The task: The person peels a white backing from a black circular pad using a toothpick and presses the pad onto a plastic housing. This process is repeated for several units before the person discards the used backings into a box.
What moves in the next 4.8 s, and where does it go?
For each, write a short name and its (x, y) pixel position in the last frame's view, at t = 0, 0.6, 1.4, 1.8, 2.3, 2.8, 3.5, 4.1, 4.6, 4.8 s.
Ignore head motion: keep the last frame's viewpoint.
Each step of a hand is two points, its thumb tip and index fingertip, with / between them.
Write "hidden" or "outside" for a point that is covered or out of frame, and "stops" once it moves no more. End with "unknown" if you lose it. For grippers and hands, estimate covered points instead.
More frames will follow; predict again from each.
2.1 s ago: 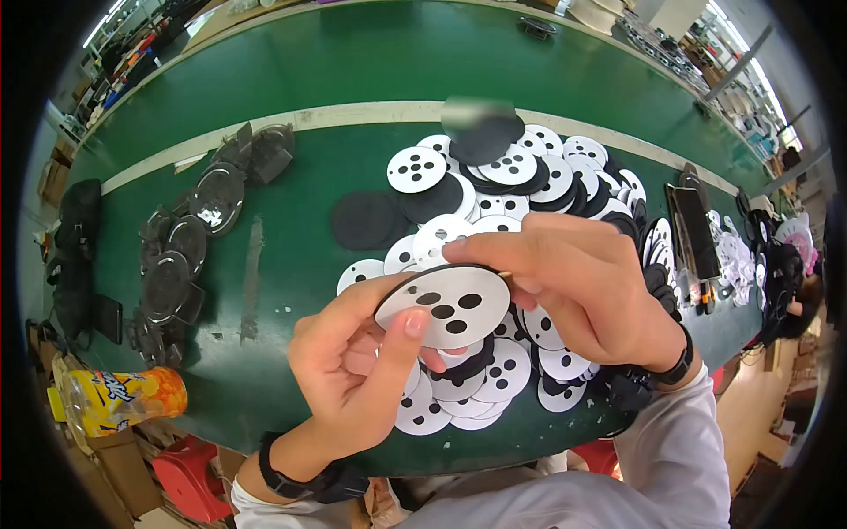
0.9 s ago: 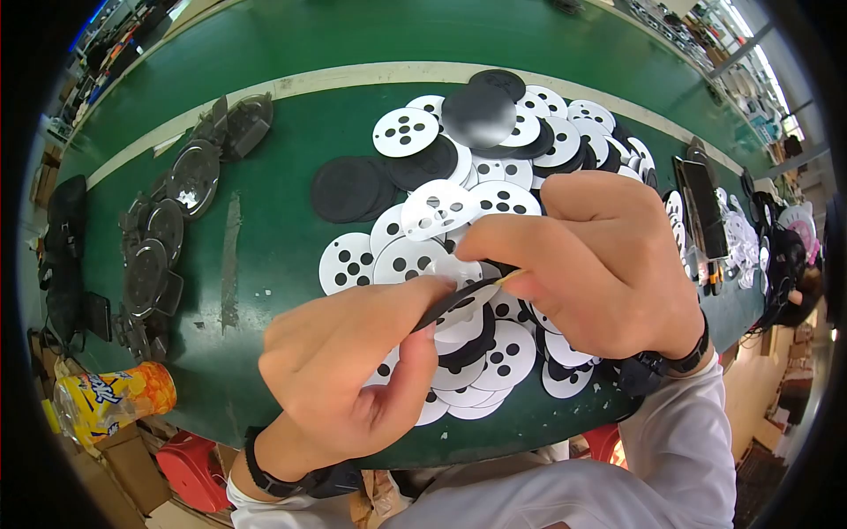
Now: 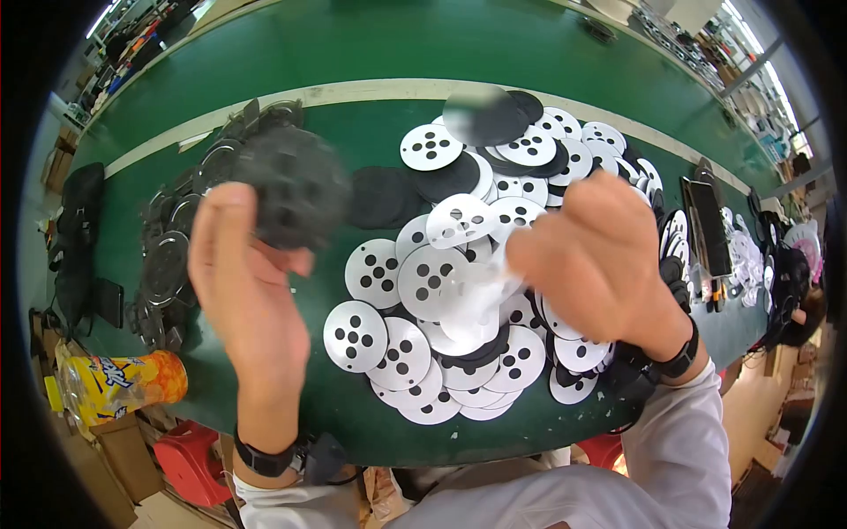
wooden toothpick: hidden hidden (513, 238) (538, 223) hidden hidden hidden hidden (558, 191) (562, 193)
black circular pad: (291, 188) (426, 277) (435, 276) (468, 262) (466, 310) (415, 283) (409, 292) (414, 289) (461, 261) (496, 75)
smoky translucent plastic housing: (165, 266) (165, 266) (146, 308) (171, 204) (386, 278) (408, 300) (401, 295) (403, 284) (448, 254) (493, 80)
white backing with holes: (474, 294) (459, 290) (438, 285) stops
left hand: (238, 187)/(257, 191) (409, 266)/(423, 248) (184, 252)/(144, 226) (197, 242)/(134, 172) (446, 362)/(341, 105) (457, 382)/(432, 191) (470, 370)/(431, 180) (470, 353)/(425, 171) (447, 353)/(399, 133) (387, 270)/(299, 121)
right hand: (534, 281)/(526, 245) (544, 217)/(521, 244) (523, 275)/(457, 229) (535, 280)/(468, 221) (520, 342)/(444, 287) (503, 349)/(459, 275) (481, 344)/(446, 272) (483, 323)/(452, 267) (510, 244)/(519, 219) (550, 117)/(529, 119)

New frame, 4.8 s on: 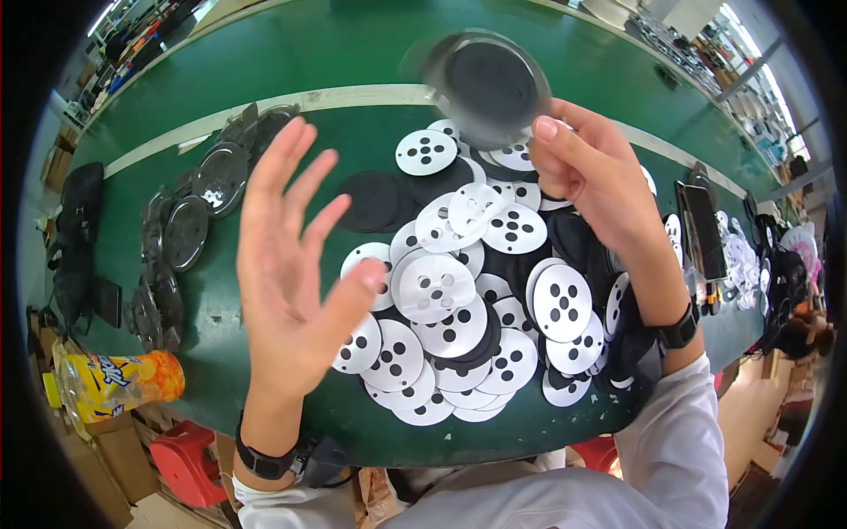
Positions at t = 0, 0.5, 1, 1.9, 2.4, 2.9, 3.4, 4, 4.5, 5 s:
wooden toothpick: (551, 197) (561, 204) (572, 211) (496, 248) (497, 261) (495, 258) (492, 255) hidden hidden hidden
black circular pad: (487, 82) (574, 31) stops
black circular pad: (513, 227) (508, 230) (463, 277) (452, 279) (460, 279) (456, 292) (239, 171) (430, 255) (458, 222) (467, 215)
smoky translucent plastic housing: (484, 87) (571, 33) stops
white backing with holes: (513, 227) (507, 230) (460, 281) (453, 286) (469, 288) (455, 307) (460, 261) (467, 295) stops
left hand: (379, 272)/(296, 127) (361, 241)/(356, 183) (484, 338)/(474, 259) (437, 297)/(429, 287) (437, 294)/(437, 283) (459, 308)/(449, 297) (196, 185)/(224, 198) (387, 263)/(403, 239) (347, 228)/(336, 167) (223, 184)/(195, 162)
right hand: (540, 124)/(521, 125) (522, 236)/(541, 206) (515, 264)/(517, 235) (528, 253)/(507, 241) (535, 276)/(515, 247) (492, 282)/(480, 249) (514, 249)/(504, 233) (520, 218)/(491, 220) (500, 262)/(468, 215) (508, 258)/(471, 217)

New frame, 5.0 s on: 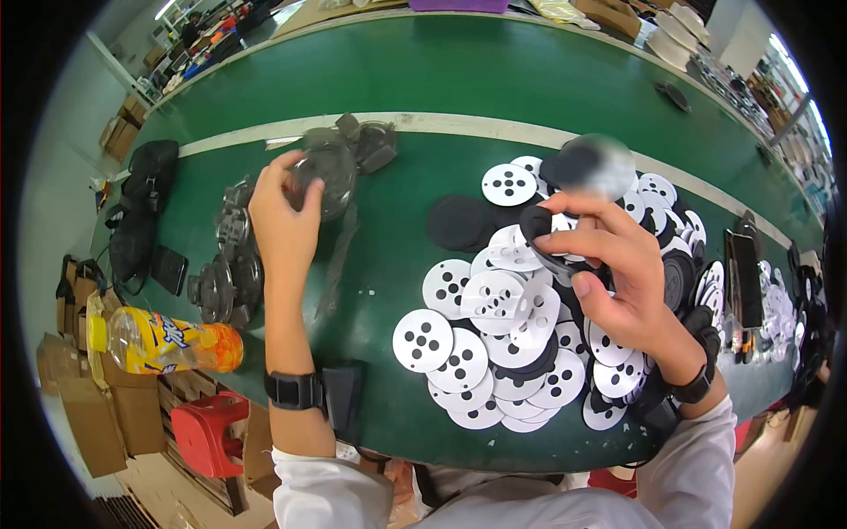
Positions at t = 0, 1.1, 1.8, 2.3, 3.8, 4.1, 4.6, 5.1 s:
black circular pad: (549, 245) (564, 251) (553, 244) (558, 250) (602, 60) stops
black circular pad: hidden hidden hidden hidden (591, 188) (561, 211) (495, 285) (514, 306)
smoky translucent plastic housing: (322, 180) (506, 242) (521, 254) (525, 255) (601, 61) stops
white backing with holes: hidden hidden hidden hidden (592, 188) (563, 210) (494, 289) (517, 309)
left hand: (321, 186)/(295, 160) (505, 289)/(489, 215) (535, 320)/(515, 229) (538, 320)/(511, 233) (439, 227)/(445, 208) (472, 243)/(485, 226) (499, 276)/(504, 261) (527, 312)/(517, 300)
right hand: (576, 283)/(553, 247) (583, 264)/(556, 234) (574, 281)/(558, 230) (565, 295)/(561, 232) (600, 213)/(605, 197) (603, 232)/(602, 218) (584, 278)/(568, 259) (570, 283)/(558, 277)

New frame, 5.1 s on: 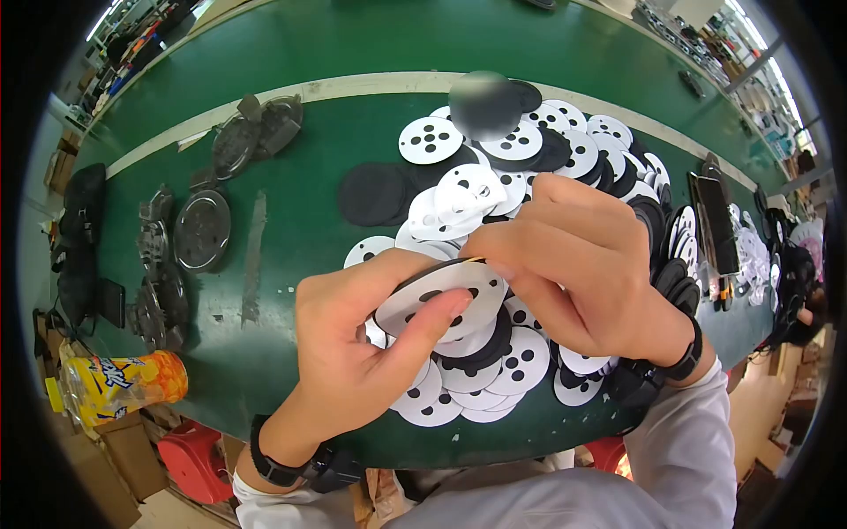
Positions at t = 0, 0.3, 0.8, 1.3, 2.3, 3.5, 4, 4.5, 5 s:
wooden toothpick: (476, 259) (475, 266) (476, 286) hidden hidden (519, 202) (537, 200) hidden hidden
black circular pad: (439, 295) (447, 283) (452, 288) (468, 278) (406, 286) (483, 251) (468, 229) (474, 203) (471, 215)
smoky translucent plastic housing: (203, 230) (203, 230) (203, 230) (203, 230) (203, 230) (204, 203) (411, 231) (444, 212) (449, 217)
white backing with holes: (442, 299) (454, 289) (457, 298) (448, 336) hidden (278, 265) stops
left hand: (458, 299)/(444, 285) (454, 296)/(449, 276) (446, 296)/(449, 287) (436, 309)/(461, 305) (365, 228)/(416, 249) (198, 201)/(183, 178) (367, 250)/(394, 189) (417, 283)/(432, 198) (409, 270)/(437, 199)
right hand: (512, 254)/(493, 250) (511, 259)/(493, 248) (505, 287)/(488, 255) (510, 307)/(499, 282) (554, 353)/(483, 235) (519, 316)/(474, 204) (487, 271)/(458, 186) (482, 270)/(485, 169) (490, 251)/(491, 177)

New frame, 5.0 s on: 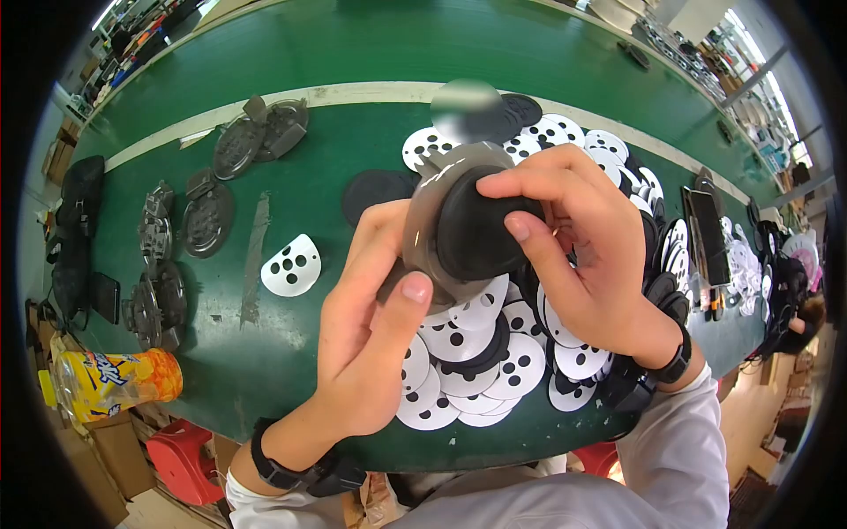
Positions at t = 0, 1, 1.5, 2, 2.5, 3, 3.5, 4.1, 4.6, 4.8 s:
wooden toothpick: hidden (518, 252) (517, 250) hidden hidden hidden hidden (506, 230) (482, 267) (482, 273)
black circular pad: (484, 224) (455, 243) (451, 240) (442, 241) (509, 87) (565, 51) stops
black circular pad: hidden hidden hidden hidden hidden (515, 156) (526, 127) (455, 271) (460, 316) (457, 315)
smoky translucent plastic housing: (457, 225) (441, 242) (436, 238) (435, 238) (506, 91) (576, 68) stops
white backing with holes: hidden hidden hidden hidden hidden (513, 156) (520, 127) (451, 275) (457, 320) (454, 320)
left hand: (421, 274)/(446, 208) (379, 260)/(416, 209) (368, 254)/(411, 200) (406, 255)/(398, 194) (357, 225)/(325, 140) (338, 224)/(350, 185) (384, 233)/(417, 216) (442, 290)/(460, 269) (464, 321)/(469, 290) (462, 312)/(470, 289)
right hand: (494, 258)/(499, 189) (486, 306)/(469, 205) (486, 302)/(467, 205) (503, 282)/(476, 209) (558, 117)/(540, 136) (534, 183)/(531, 164) (578, 142)/(578, 127) (534, 235)/(528, 222) (508, 259)/(500, 256) (508, 265)/(500, 262)

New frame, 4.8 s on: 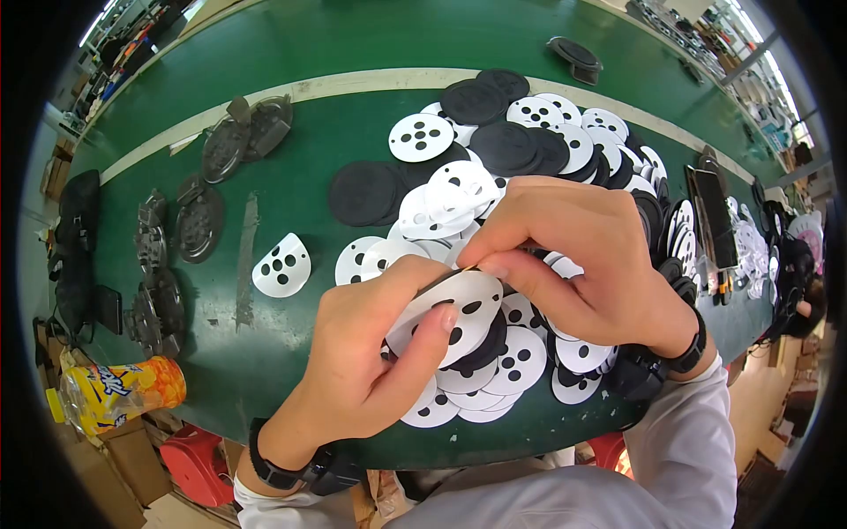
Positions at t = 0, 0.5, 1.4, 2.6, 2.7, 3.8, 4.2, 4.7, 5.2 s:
wooden toothpick: (467, 268) (471, 252) (477, 225) hidden hidden hidden hidden (527, 189) (524, 186)
black circular pad: (442, 315) (441, 307) (237, 173) (478, 230) (478, 220) (474, 213) (494, 245) (476, 218) (478, 202)
smoky translucent plastic housing: (199, 224) (199, 224) (199, 224) (199, 224) (199, 224) (370, 186) (346, 179) (403, 224) (421, 225)
white backing with holes: (445, 317) (449, 320) (457, 238) (469, 286) (469, 286) (469, 286) (469, 286) (469, 286) hidden
left hand: (448, 311)/(455, 286) (442, 314)/(452, 294) (181, 188)/(218, 175) (323, 220)/(290, 181) (268, 183)/(237, 168) (270, 180)/(324, 135) (313, 204)/(301, 144) (380, 296)/(394, 171) (385, 289)/(403, 193)
right hand: (496, 259)/(486, 256) (487, 291)/(463, 271) (498, 260)/(466, 213) (509, 307)/(471, 213) (508, 301)/(465, 193) (519, 244)/(452, 184) (549, 262)/(450, 201) (520, 232)/(453, 180) (506, 235)/(461, 172)

